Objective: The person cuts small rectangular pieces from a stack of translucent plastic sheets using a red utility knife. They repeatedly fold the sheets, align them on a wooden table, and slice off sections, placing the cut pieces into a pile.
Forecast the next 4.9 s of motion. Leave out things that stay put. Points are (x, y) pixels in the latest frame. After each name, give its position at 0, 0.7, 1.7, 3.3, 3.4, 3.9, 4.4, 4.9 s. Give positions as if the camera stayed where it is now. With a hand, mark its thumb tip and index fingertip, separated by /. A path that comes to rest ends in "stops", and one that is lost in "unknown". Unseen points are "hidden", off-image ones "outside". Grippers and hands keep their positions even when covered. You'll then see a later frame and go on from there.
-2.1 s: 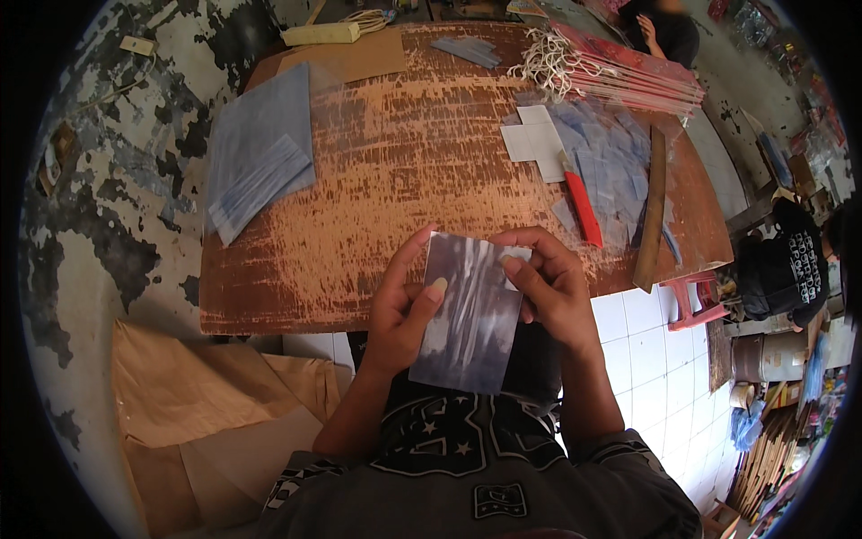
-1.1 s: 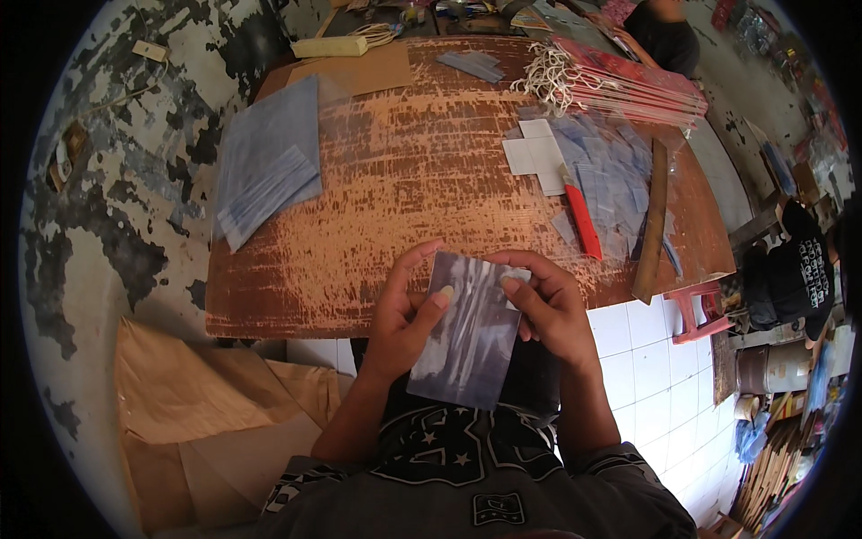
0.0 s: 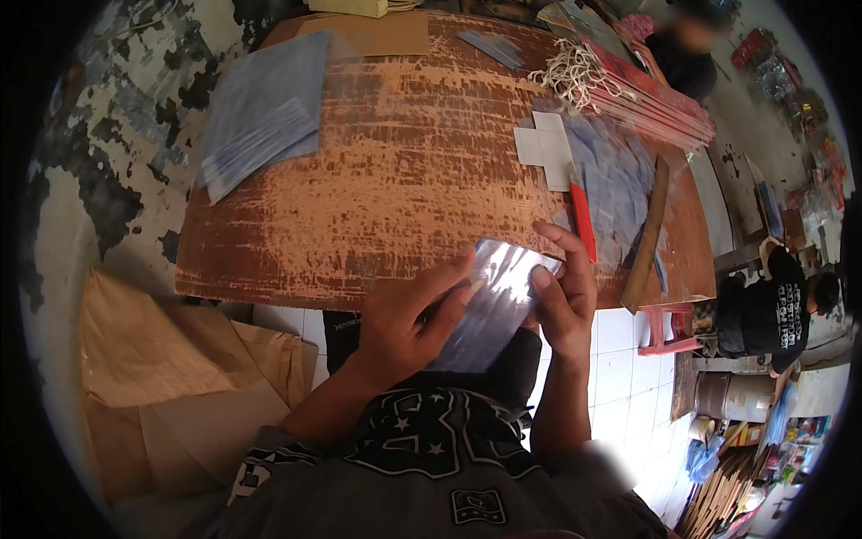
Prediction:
small stack of translucent plastic sheets: (490, 307) (471, 310) (456, 295) (512, 231) stops
left hand: (460, 294)/(462, 254) (435, 266)/(427, 228) (422, 252)/(411, 221) (429, 265)/(426, 250) (430, 268)/(427, 254) (452, 283)/(436, 251) (456, 282)/(440, 251) (451, 279)/(430, 260)
right hand: (539, 272)/(538, 235) (534, 273)/(530, 283) (504, 278)/(488, 291) (538, 247)/(518, 255) (538, 246)/(517, 253) (545, 245)/(522, 246) stops

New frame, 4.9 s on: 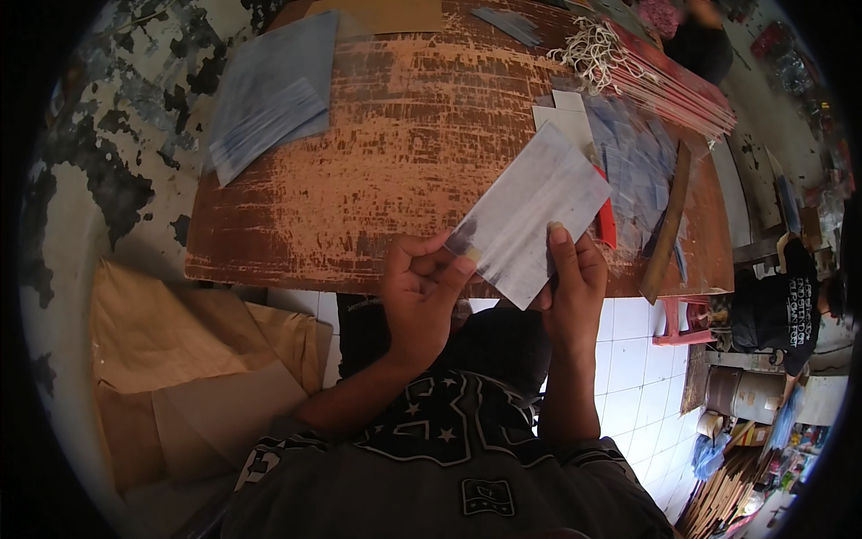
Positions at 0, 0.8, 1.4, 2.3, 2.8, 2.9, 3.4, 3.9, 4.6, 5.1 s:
small stack of translucent plastic sheets: (529, 218) (509, 237) (504, 239) (510, 234) (523, 231) (522, 230) (542, 230) (533, 235) (525, 217) (516, 198)
left hand: (466, 263)/(444, 241) (452, 298)/(443, 287) (444, 305)/(433, 295) (387, 221)/(393, 233) (360, 227)/(376, 240) (354, 234)/(377, 236) (419, 365)/(418, 350) (366, 286)/(361, 265) (414, 252)/(409, 240) (447, 346)/(451, 324)
right hand: (560, 229)/(540, 229) (545, 240)/(522, 243) (537, 242)/(512, 241) (544, 244)/(522, 244) (554, 239)/(536, 249) (555, 238)/(534, 248) (574, 243)/(552, 242) (565, 247)/(544, 248) (554, 228)/(535, 232) (539, 206)/(529, 219)

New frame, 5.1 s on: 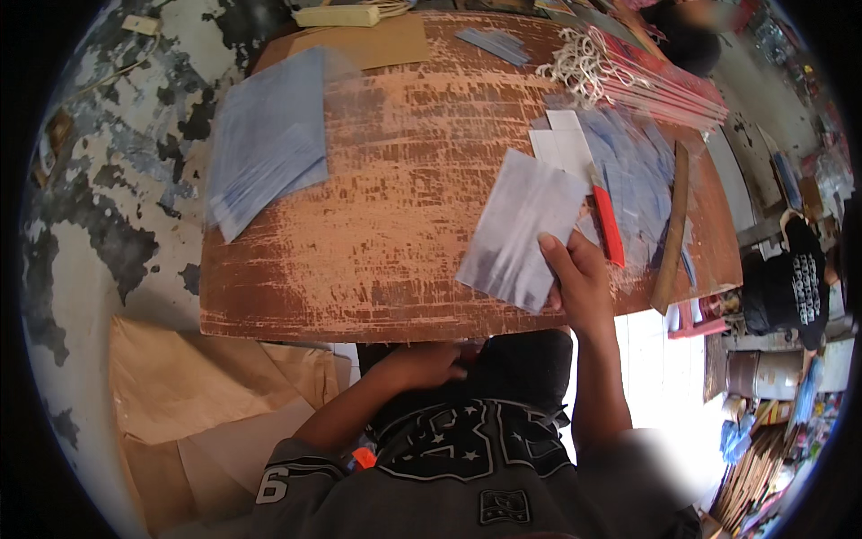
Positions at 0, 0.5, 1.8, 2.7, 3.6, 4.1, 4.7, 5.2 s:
small stack of translucent plastic sheets: (523, 230) (450, 230) (453, 224) (461, 232) stops
red utility knife: (606, 221) (606, 221) (603, 206) (509, 269) (497, 263) (499, 264) (513, 271) (524, 276)
left hand: (467, 375)/(469, 353) (404, 176)/(427, 204) (463, 197)/(432, 210) (468, 198)/(443, 202) stops
right hand: (547, 238)/(538, 249) (475, 235)/(462, 241) (596, 207)/(616, 198) (506, 285)/(515, 271) (497, 277)/(515, 266) (499, 283)/(518, 270) (513, 290)/(532, 277) (522, 294)/(541, 280)

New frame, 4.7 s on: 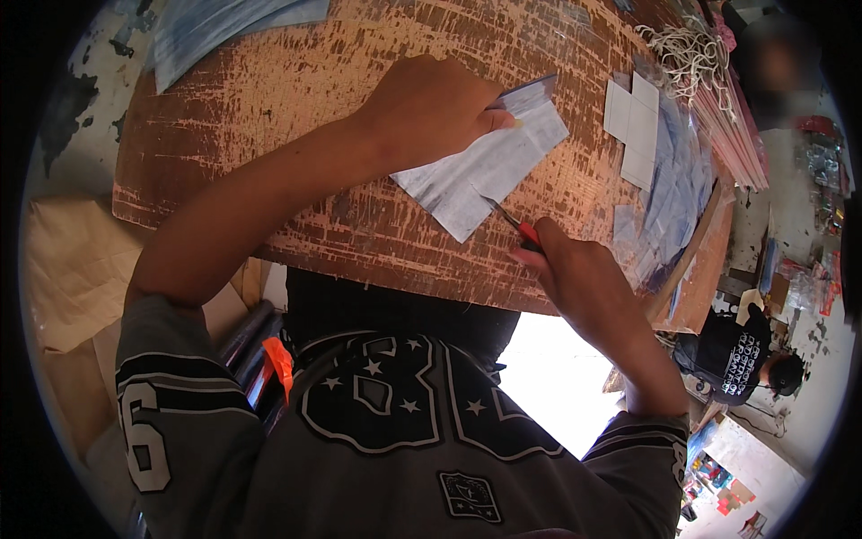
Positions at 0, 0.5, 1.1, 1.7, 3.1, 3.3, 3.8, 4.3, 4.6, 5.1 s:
small stack of translucent plastic sheets: (482, 159) (482, 159) (479, 149) (486, 123) (498, 159) (495, 155) (476, 179) (445, 146) (434, 151) (433, 167)
red utility knife: (528, 233) (536, 243) (609, 220) (625, 194) (630, 212) stops
left hand: (510, 123)/(474, 107) (507, 120)/(471, 107) (508, 117)/(465, 106) (512, 98)/(480, 102) (499, 149)/(486, 129) (494, 174)/(482, 149) (481, 208)/(478, 180) (464, 181)/(456, 139) (437, 171)/(430, 121) (430, 179)/(431, 135)
right hand: (518, 256)/(543, 247) (525, 264)/(549, 253) (598, 230)/(607, 233) (622, 192)/(644, 182) (546, 210)/(527, 196) (540, 211)/(535, 189) (520, 225)/(544, 184) (513, 235)/(539, 190) (503, 259)/(507, 221) (506, 272)/(521, 238)

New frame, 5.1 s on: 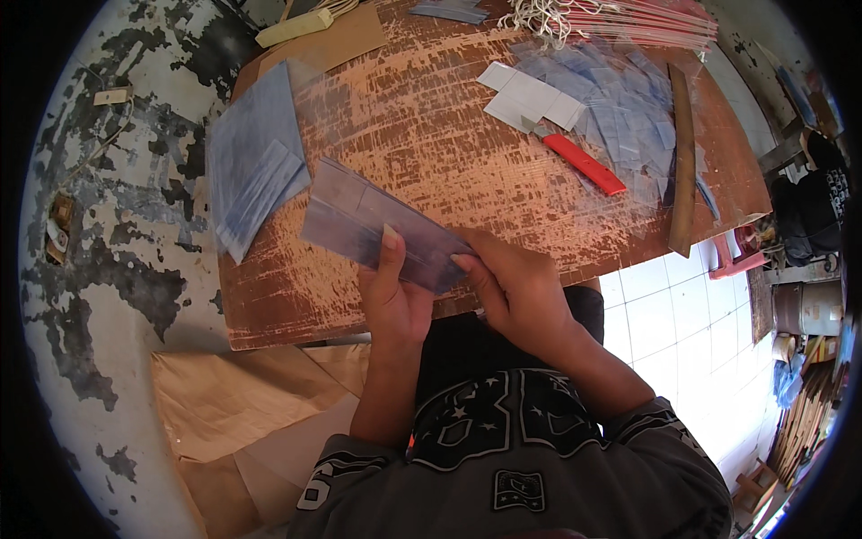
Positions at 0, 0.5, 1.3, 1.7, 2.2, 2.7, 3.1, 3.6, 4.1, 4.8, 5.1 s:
small stack of translucent plastic sheets: (384, 229) (408, 235) (427, 245) (434, 252) (439, 258) (401, 242) (405, 247) (450, 278) (454, 257) (484, 212) (489, 211)
left hand: (391, 236)/(388, 213) (354, 219)/(333, 189) (378, 226)/(350, 189) (391, 228)/(367, 189) (396, 232)/(372, 191) (369, 242)/(385, 222) (387, 234)/(394, 223) (441, 261)/(447, 252) (438, 245)/(444, 242) (422, 249)/(423, 261) (424, 251)/(426, 258)
right hand: (463, 263)/(461, 237) (490, 251)/(485, 236) (506, 248)/(496, 247) (504, 253)/(493, 254) (506, 252)/(489, 250) (467, 259)/(457, 264) (457, 285)/(455, 288) (467, 295)/(472, 304) (477, 270)/(482, 288) (520, 208)/(501, 228) (519, 210)/(503, 231)

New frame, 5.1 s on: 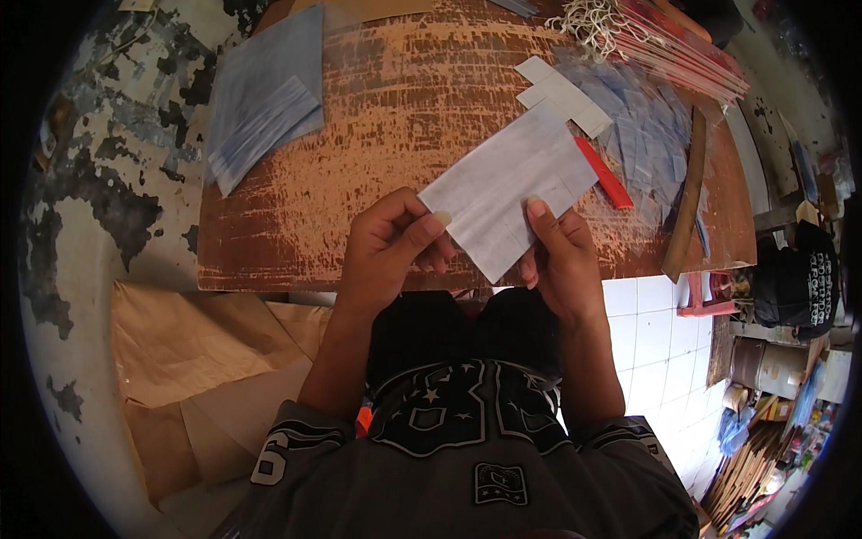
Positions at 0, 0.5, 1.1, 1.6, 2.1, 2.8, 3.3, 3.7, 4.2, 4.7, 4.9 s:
small stack of translucent plastic sheets: (509, 193) (509, 187) (462, 243) (466, 238) (465, 241) (483, 218) (472, 202) (458, 186) (457, 193) (464, 197) (451, 184)
left hand: (436, 218)/(435, 225) (430, 212)/(424, 187) (441, 207)/(449, 187) (444, 196)/(455, 180) (446, 180)/(457, 167) (461, 198)/(469, 201) (452, 182)/(464, 188) (433, 166)/(449, 164) (421, 178)/(458, 180) (428, 181)/(464, 187) (419, 172)/(439, 164)
right hand: (538, 199)/(515, 216) (524, 209)/(507, 223) (484, 270)/(501, 286) (490, 267)/(502, 280) (481, 262)/(493, 281) (504, 236)/(498, 250) (504, 233)/(496, 257) (495, 255)/(493, 278) (489, 259)/(479, 297) (498, 259)/(487, 302) (510, 245)/(500, 272)

